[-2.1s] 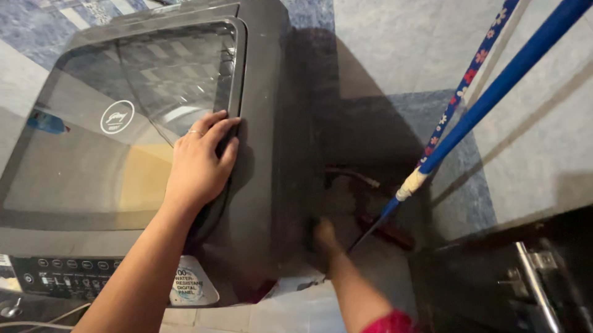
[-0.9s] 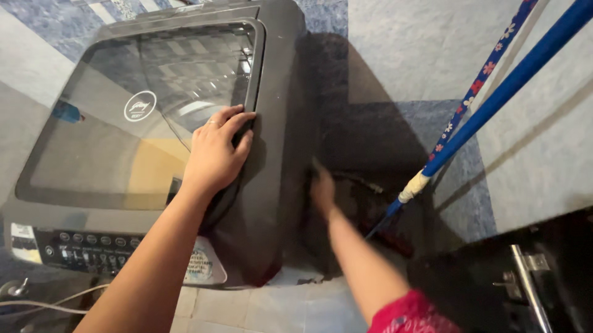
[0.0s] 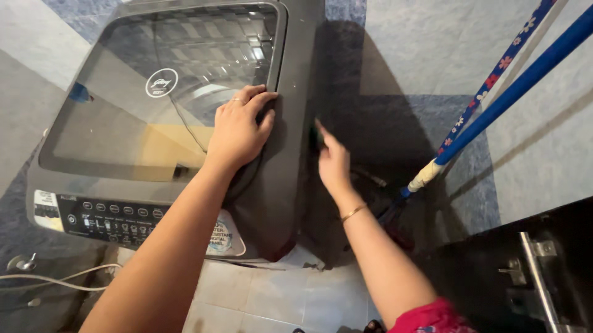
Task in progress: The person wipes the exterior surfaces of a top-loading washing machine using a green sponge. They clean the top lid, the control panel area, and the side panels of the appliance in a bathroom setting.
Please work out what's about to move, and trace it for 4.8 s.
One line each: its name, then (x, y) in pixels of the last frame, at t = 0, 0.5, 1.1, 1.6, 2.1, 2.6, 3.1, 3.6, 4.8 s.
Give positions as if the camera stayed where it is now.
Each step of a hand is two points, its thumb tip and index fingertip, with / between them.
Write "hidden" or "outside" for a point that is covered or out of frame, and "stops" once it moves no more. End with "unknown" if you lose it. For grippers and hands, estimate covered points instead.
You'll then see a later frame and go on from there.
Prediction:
green scrub sponge: (318, 137) (293, 155) (291, 164) (299, 24) (293, 156) (293, 22) (285, 174) (291, 120) (289, 157)
left hand: (272, 114)/(273, 95) (271, 115)/(272, 95) (267, 112)/(264, 91) (261, 106)/(261, 86) (261, 107)/(261, 88) (259, 106)/(260, 87) (261, 102)/(260, 83) (265, 104)/(265, 85) (263, 99)/(263, 80)
right hand: (326, 152)/(320, 127) (307, 181)/(289, 154) (302, 181)/(282, 155) (309, 40)/(295, 25) (295, 171)/(283, 147) (299, 36)/(281, 22) (300, 190)/(275, 168) (292, 138)/(278, 120) (298, 183)/(275, 160)

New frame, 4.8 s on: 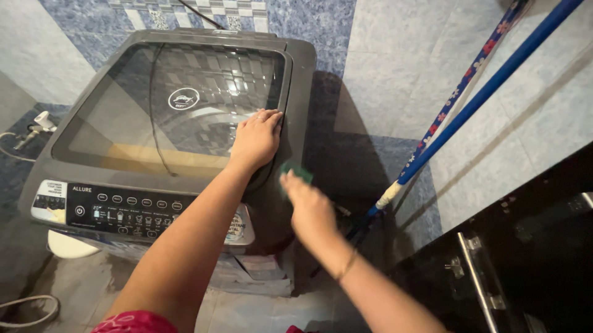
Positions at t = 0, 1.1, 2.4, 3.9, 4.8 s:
green scrub sponge: (296, 176) (292, 164) (299, 252) (309, 226) (300, 269)
left hand: (278, 128)/(279, 114) (280, 126)/(283, 113) (287, 131)/(290, 115) (292, 129)/(294, 113) (293, 132)/(296, 117)
right hand: (300, 198)/(284, 176) (304, 184)/(283, 167) (314, 243)/(312, 231) (324, 217)/(321, 202) (303, 247)/(302, 240)

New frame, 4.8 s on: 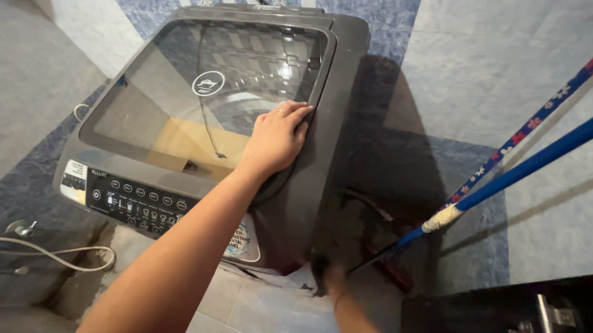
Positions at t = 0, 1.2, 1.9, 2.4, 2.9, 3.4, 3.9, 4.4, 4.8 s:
green scrub sponge: (321, 267) (329, 152) (314, 218) (333, 174) (333, 204) (346, 169) (350, 129) (351, 102) (336, 220)
left hand: (304, 125)/(309, 106) (301, 124)/(304, 108) (300, 122)/(304, 106) (306, 124)/(310, 109) (303, 129)/(309, 112) (298, 140)/(303, 118) (301, 152)/(309, 126) (301, 153)/(308, 128) (309, 148)/(314, 126)
right hand: (326, 245)/(326, 237) (333, 185)/(326, 165) (325, 249)/(311, 224) (339, 207)/(336, 186) (338, 221)/(337, 199) (349, 172)/(347, 155) (353, 126)/(353, 117) (357, 115)/(355, 98) (339, 215)/(337, 207)

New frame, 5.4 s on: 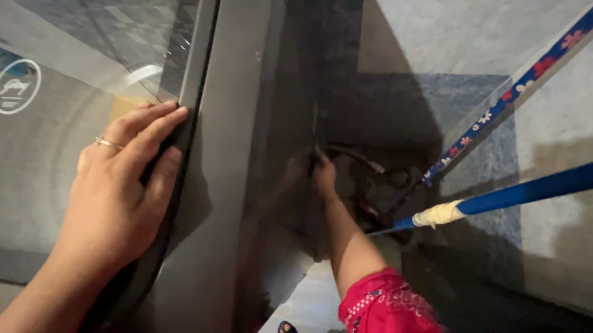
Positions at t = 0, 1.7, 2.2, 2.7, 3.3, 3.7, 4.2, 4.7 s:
green scrub sponge: (316, 155) (309, 241) (289, 131) (271, 74) (202, 110) (126, 331) (160, 276) (161, 304)
left hand: (176, 157)/(181, 115) (171, 147)/(174, 104) (164, 152)/(165, 106) (153, 144)/(155, 102) (153, 131)/(151, 97) (151, 122)/(153, 95) (150, 127)/(151, 98) (153, 125)/(164, 112)
right hand: (318, 173)/(314, 164) (310, 226)/(311, 216) (301, 172)/(287, 137) (281, 99)/(266, 61) (226, 162)/(182, 124) outside (195, 309)/(144, 275) (194, 331)/(145, 303)

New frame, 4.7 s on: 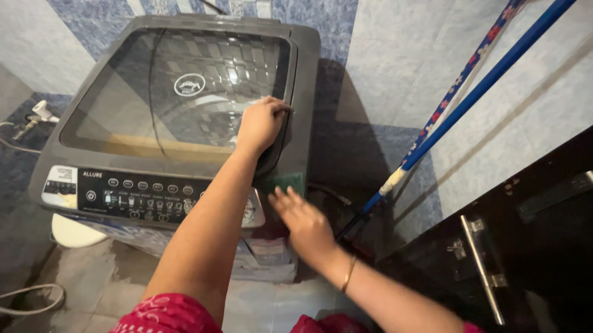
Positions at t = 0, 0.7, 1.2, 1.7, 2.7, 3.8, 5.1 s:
green scrub sponge: (285, 188) (314, 135) (303, 172) (291, 199) (285, 169) (292, 110) (278, 45)
left hand: (285, 112)/(289, 108) (287, 114)/(293, 110) (286, 111)/(291, 106) (285, 111)/(289, 107) (286, 114)/(291, 108) (167, 95)/(164, 70) (211, 80)/(202, 57)
right hand: (298, 207)/(280, 184) (315, 155)/(304, 134) (319, 190)/(298, 174) (304, 215)/(283, 207) (303, 197)/(280, 189) (294, 123)/(291, 109) (281, 48)/(284, 50)

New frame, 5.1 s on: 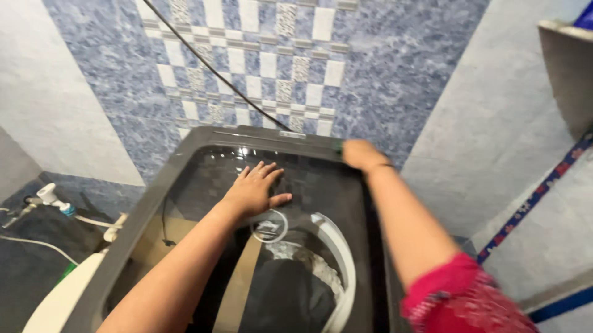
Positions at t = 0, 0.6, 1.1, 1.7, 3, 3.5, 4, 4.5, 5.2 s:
green scrub sponge: (339, 150) (210, 140) (278, 137) hidden (318, 147) (365, 154) (287, 144) (319, 146) hidden
left hand: (284, 195)/(273, 167) (225, 164)/(196, 147) stops
right hand: (343, 153)/(344, 154) (219, 151)/(214, 142) (280, 146)/(278, 140) (368, 152)/(373, 152) (326, 151)/(321, 145) (367, 145)/(370, 146) (300, 146)/(301, 146) (328, 147)/(330, 147) (353, 147)/(355, 146)

